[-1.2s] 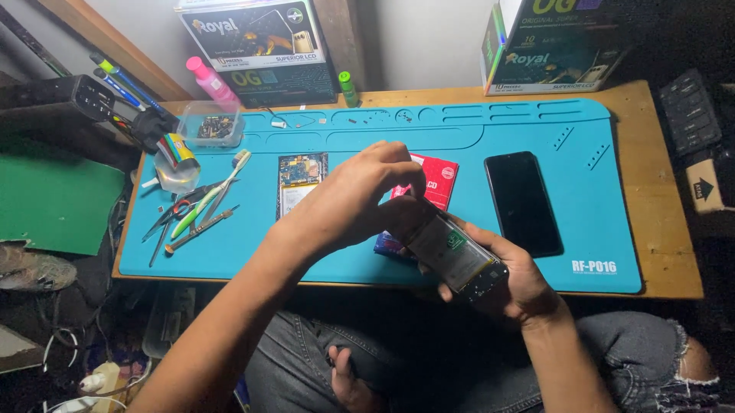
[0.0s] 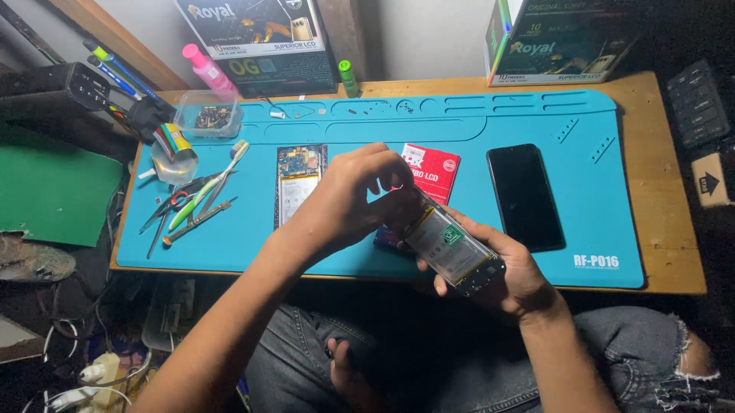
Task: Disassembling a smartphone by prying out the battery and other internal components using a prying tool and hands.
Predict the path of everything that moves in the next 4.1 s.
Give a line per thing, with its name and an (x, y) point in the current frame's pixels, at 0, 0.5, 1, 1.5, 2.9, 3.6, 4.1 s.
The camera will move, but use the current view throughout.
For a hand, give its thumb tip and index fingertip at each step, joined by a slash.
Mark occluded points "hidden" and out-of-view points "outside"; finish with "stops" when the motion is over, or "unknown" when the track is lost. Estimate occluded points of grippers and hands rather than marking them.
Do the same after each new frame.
opened smartphone with exposed battery and green sticker: (443, 241) (442, 232) (445, 231) (454, 228) (454, 213) (434, 199) (431, 192)
left hand: (403, 195)/(409, 182) (420, 199)/(420, 190) (431, 197)/(433, 184) (442, 198)/(440, 193) (445, 206)/(444, 193) (285, 250)/(289, 242) (217, 219)/(215, 213)
right hand: (464, 225)/(423, 204) (468, 220)/(432, 195) (470, 220)/(434, 193) (475, 213)/(440, 186) (478, 193)/(450, 178) (462, 186)/(422, 168) (455, 188)/(415, 169)

